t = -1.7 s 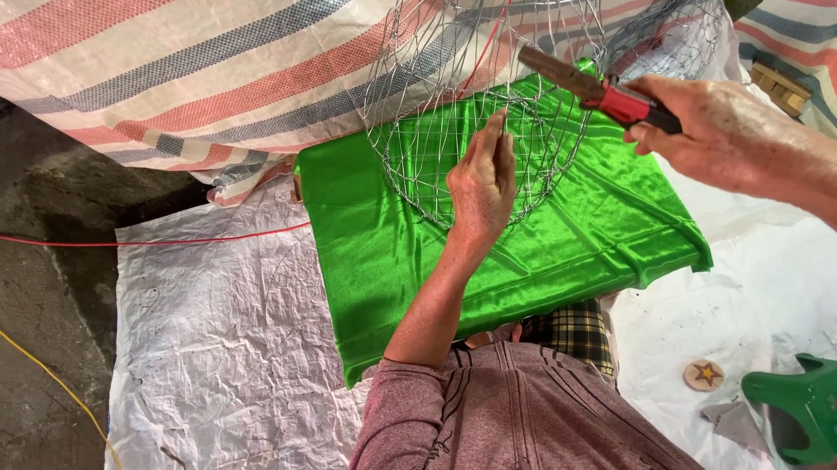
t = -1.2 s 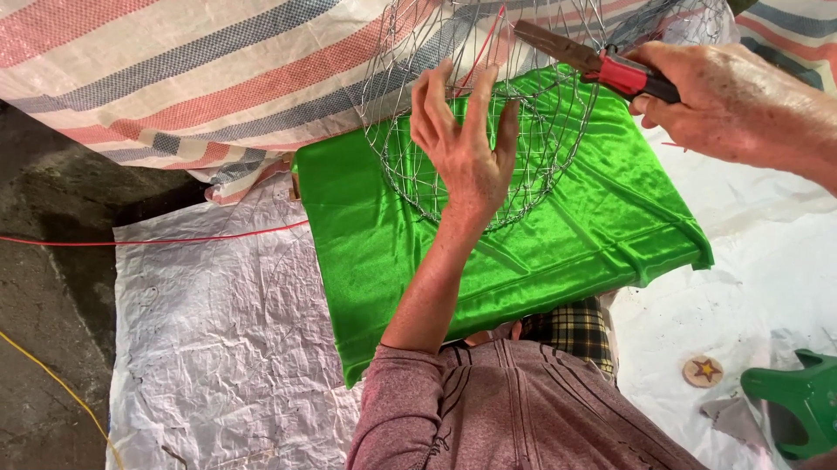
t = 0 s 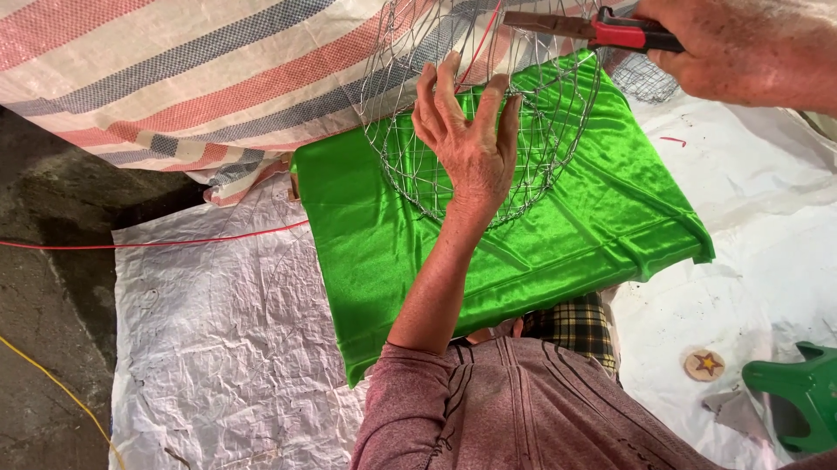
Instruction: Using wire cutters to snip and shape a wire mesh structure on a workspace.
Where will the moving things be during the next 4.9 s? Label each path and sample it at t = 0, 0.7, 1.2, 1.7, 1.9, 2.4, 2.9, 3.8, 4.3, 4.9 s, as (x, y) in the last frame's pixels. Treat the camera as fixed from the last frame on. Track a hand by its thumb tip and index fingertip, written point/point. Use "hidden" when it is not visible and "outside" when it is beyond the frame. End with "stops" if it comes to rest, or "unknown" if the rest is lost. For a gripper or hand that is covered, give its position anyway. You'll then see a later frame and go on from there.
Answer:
red and black pliers: (596, 31) (580, 58) (591, 47) (589, 48) (590, 49) (591, 58) (600, 88) (645, 106) (651, 96) (637, 6)
left hand: (516, 93)/(506, 81) (518, 93)/(507, 81) (519, 92)/(507, 80) (514, 94)/(508, 80) (514, 94)/(507, 83) (517, 93)/(506, 80) (498, 109)/(483, 85) outside/(402, 10) outside/(394, 1) (365, 65)/(386, 67)
right hand: (663, 55)/(654, 42) (654, 68)/(647, 75) (657, 68)/(656, 61) (650, 65)/(665, 65) (662, 66)/(665, 64) (645, 86)/(647, 80) (654, 117)/(656, 95) (606, 149)/(599, 135) (608, 130)/(609, 114) (606, 23)/(612, 1)

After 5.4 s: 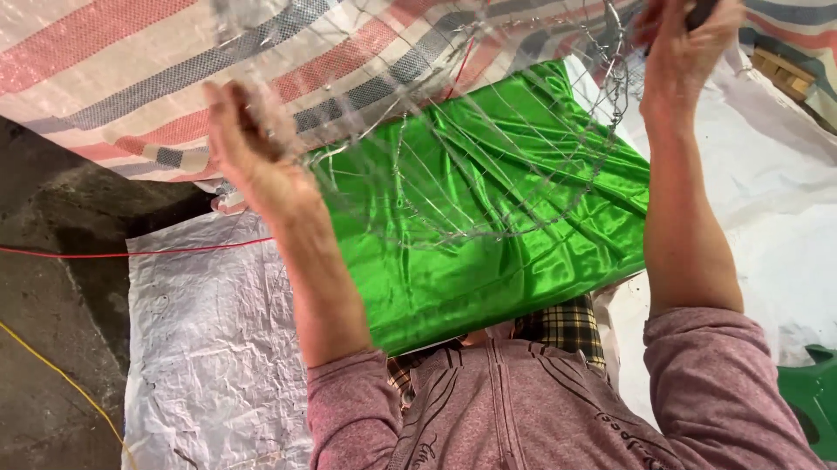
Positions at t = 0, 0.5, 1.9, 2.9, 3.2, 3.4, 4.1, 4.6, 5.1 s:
red and black pliers: (693, 16) hidden (691, 149) (691, 114) (582, 102) (556, 80) (523, 82) (525, 83) (542, 79)
wire mesh basket: (438, 111) (366, 108) (421, 131) (423, 134) (423, 122) stops
left hand: (214, 98)/(250, 125) (173, 150)/(199, 138) (284, 156)/(304, 152) (318, 132)/(332, 130) (346, 102)/(345, 100) (354, 102)/(351, 100) stops
right hand: outside (550, 96)/(554, 98) (692, 180)/(698, 169) (664, 173)/(651, 133) (594, 153)/(574, 141) (583, 130)/(568, 126) (554, 109)/(559, 76) (566, 108)/(561, 83) (576, 123)/(556, 90)

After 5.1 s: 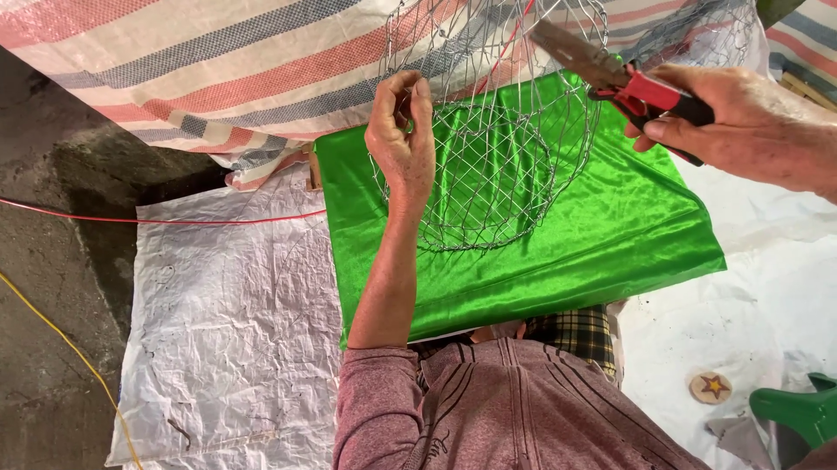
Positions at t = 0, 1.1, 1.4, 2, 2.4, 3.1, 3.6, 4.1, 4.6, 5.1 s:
red and black pliers: (620, 81) (601, 79) (603, 70) (606, 57) (599, 90) (609, 83) (618, 76) (636, 106) (597, 120) (589, 133)
left hand: (423, 88)/(419, 76) (498, 130)/(495, 112) (496, 128)/(493, 98) (492, 129)/(497, 99) (497, 127)/(502, 100) (519, 132)/(490, 106) (509, 130)/(493, 111) (494, 144)/(484, 134) (498, 152)/(493, 138) (501, 155)/(498, 144)
right hand: (651, 130)/(632, 94) (664, 112)/(648, 85) (662, 101)/(656, 79) (680, 90)/(656, 65) (675, 111)/(653, 88) (686, 109)/(663, 92) (707, 91)/(684, 72) (722, 126)/(708, 115) (666, 135)/(663, 126) (652, 166)/(647, 145)

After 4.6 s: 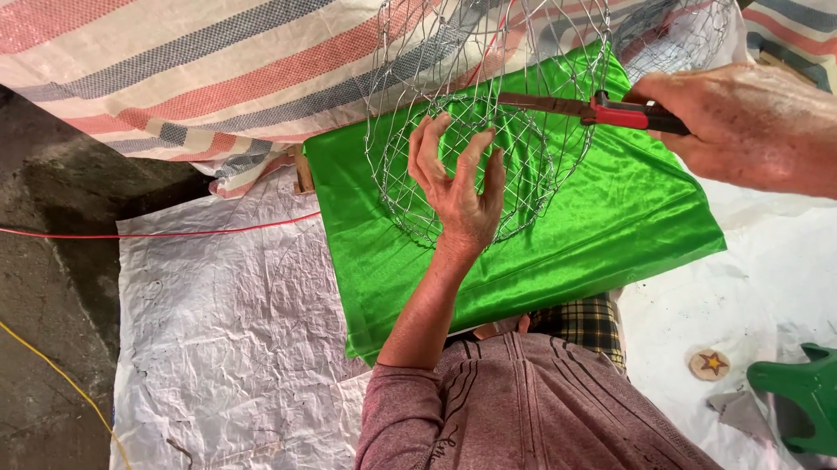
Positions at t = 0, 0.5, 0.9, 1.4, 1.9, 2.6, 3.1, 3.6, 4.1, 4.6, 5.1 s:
red and black pliers: (592, 111) (585, 124) (585, 121) (584, 126) (590, 128) (584, 129) (584, 129) (592, 131) (602, 113) (600, 108) (600, 118)
right hand: (663, 123)/(659, 114) (650, 155)/(644, 134) (641, 141)/(644, 131) (632, 142)/(636, 121) (658, 159)/(641, 120) (650, 140)/(654, 122) (644, 138)/(648, 113) (637, 162)/(636, 139) (658, 137)/(659, 117) (655, 130)/(659, 113) (648, 149)/(637, 113)

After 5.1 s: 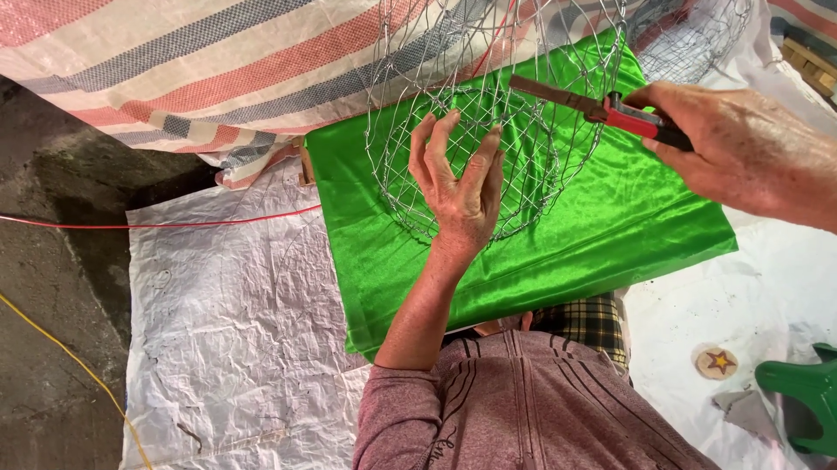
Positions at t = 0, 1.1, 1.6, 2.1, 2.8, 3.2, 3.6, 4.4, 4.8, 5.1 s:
red and black pliers: (604, 111) (475, 271) (396, 265) (372, 263) (347, 271) (441, 241) (460, 224) (452, 209) stops
wire mesh basket: (494, 108) (529, 111) (529, 111) (539, 103) (536, 100) (556, 89) (558, 88) (574, 85) stops
left hand: (501, 145)/(500, 133) (487, 268)/(495, 293) (415, 277)/(416, 258) (396, 277)/(396, 262) (367, 284)/(371, 273) (451, 262)/(459, 251) (469, 239)/(481, 231) (455, 229)/(466, 219) (464, 221)/(474, 216) (460, 218)/(471, 214)
right hand: (653, 143)/(643, 106) (496, 292)/(503, 306) (537, 251)/(520, 248) (611, 108)/(664, 59) (667, 60)/(682, 32) (702, 41)/(707, 14) (675, 50)/(709, 12) (663, 57)/(711, 19) stops

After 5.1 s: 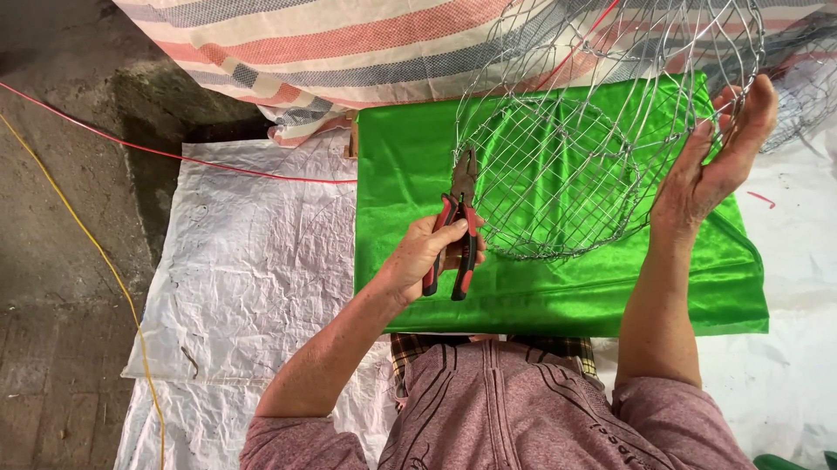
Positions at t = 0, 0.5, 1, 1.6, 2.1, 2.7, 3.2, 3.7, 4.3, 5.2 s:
red and black pliers: (459, 209) (456, 211) (455, 214) (453, 214) (456, 224) stops
wire mesh basket: (604, 119) (602, 120) (598, 120) (598, 122) (588, 124) (596, 127) (600, 125) stops
left hand: (464, 225)/(477, 223) (468, 234)/(472, 232) (452, 225)/(480, 221) (455, 233)/(471, 225) (451, 244)/(479, 228) (458, 250)/(481, 236) (460, 242)/(483, 231) stops
right hand: (705, 113)/(762, 84) (704, 115)/(758, 85) (700, 113)/(756, 83) (701, 114)/(754, 86) (709, 139)/(770, 96) (571, 157)/(546, 139) (565, 151)/(550, 145) (561, 152)/(549, 151) (560, 153)/(547, 152) (577, 151)/(553, 150)

